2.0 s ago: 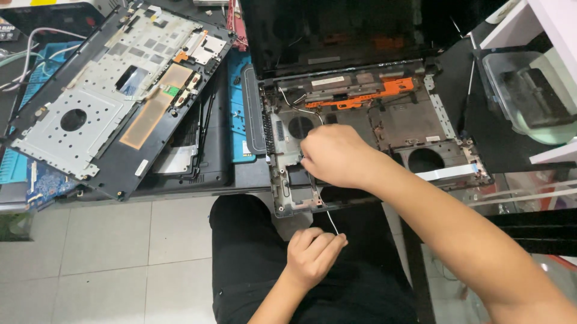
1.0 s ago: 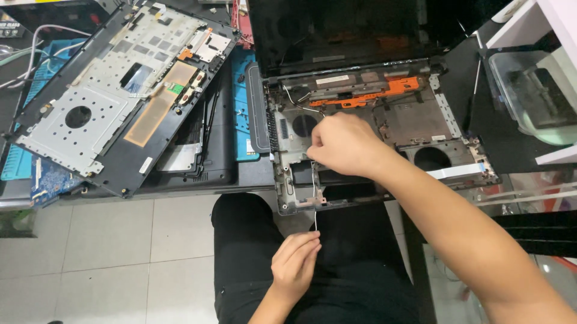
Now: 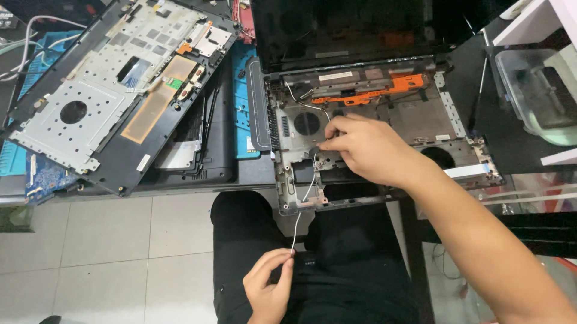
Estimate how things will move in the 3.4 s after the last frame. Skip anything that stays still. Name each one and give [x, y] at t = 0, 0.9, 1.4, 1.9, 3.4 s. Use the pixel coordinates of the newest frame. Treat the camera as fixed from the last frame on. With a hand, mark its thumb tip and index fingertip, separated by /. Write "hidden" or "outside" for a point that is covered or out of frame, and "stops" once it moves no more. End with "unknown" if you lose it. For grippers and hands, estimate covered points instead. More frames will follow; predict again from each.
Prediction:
partly disassembled black laptop: [377, 124] [386, 120] [393, 104] [385, 81] [385, 30]
thin white antenna cable: [305, 198] [322, 199] [290, 171] [274, 141] [318, 17]
left hand: [290, 259]/[288, 255] [308, 241]/[314, 235] [300, 195]/[298, 191] [297, 161]/[295, 157] outside/[284, 16]
right hand: [341, 150]/[323, 148] [391, 184]/[379, 170] [389, 154]/[386, 141] [388, 111]/[387, 100] [420, 21]/[414, 6]

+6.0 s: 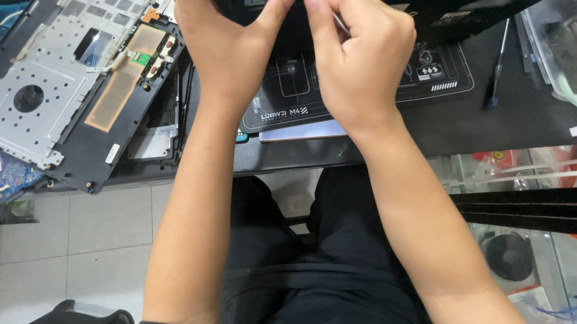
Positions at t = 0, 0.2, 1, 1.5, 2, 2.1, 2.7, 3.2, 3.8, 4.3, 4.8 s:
partly disassembled black laptop: [397, 7] [368, 4] outside [412, 18] [411, 22] [411, 23] [400, 19] [394, 15] [394, 18] stops
thin white antenna cable: [341, 22] [363, 2] [356, 4] [356, 20] [347, 32] [351, 41] [385, 31] [387, 15] [384, 18] [392, 11] [413, 23]
right hand: outside/[317, 12] [447, 14]/[490, 9] outside [319, 40]/outside [322, 5]/[338, 23] [323, 7]/[343, 35] outside/[374, 21] [366, 16]/[393, 11] [369, 16]/[388, 22] [375, 16]/[394, 18] [393, 10]/[405, 22]

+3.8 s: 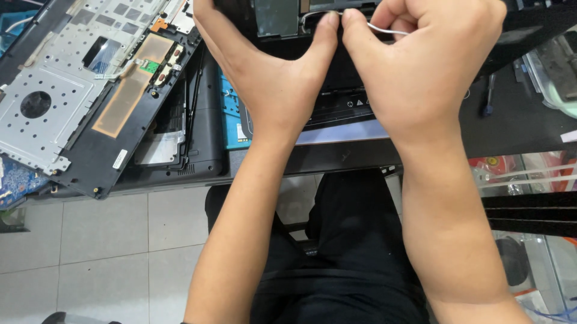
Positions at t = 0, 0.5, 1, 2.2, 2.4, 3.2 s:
thin white antenna cable: [379, 29] [386, 22] [406, 33] [425, 22] [438, 18] [422, 25]
left hand: [329, 16]/outside [328, 15]/outside [340, 21]/outside [334, 19]/outside [336, 16]/outside [350, 20]/[206, 8]
right hand: [364, 27]/[383, 33] [369, 27]/[388, 29] [387, 21]/[398, 32] [406, 17]/[418, 29] [414, 9]/[419, 19] [408, 25]/[426, 36]

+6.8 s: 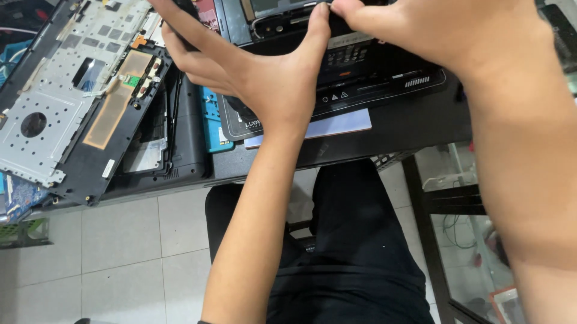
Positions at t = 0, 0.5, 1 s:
thin white antenna cable: [329, 5] [329, 1] [355, 1]

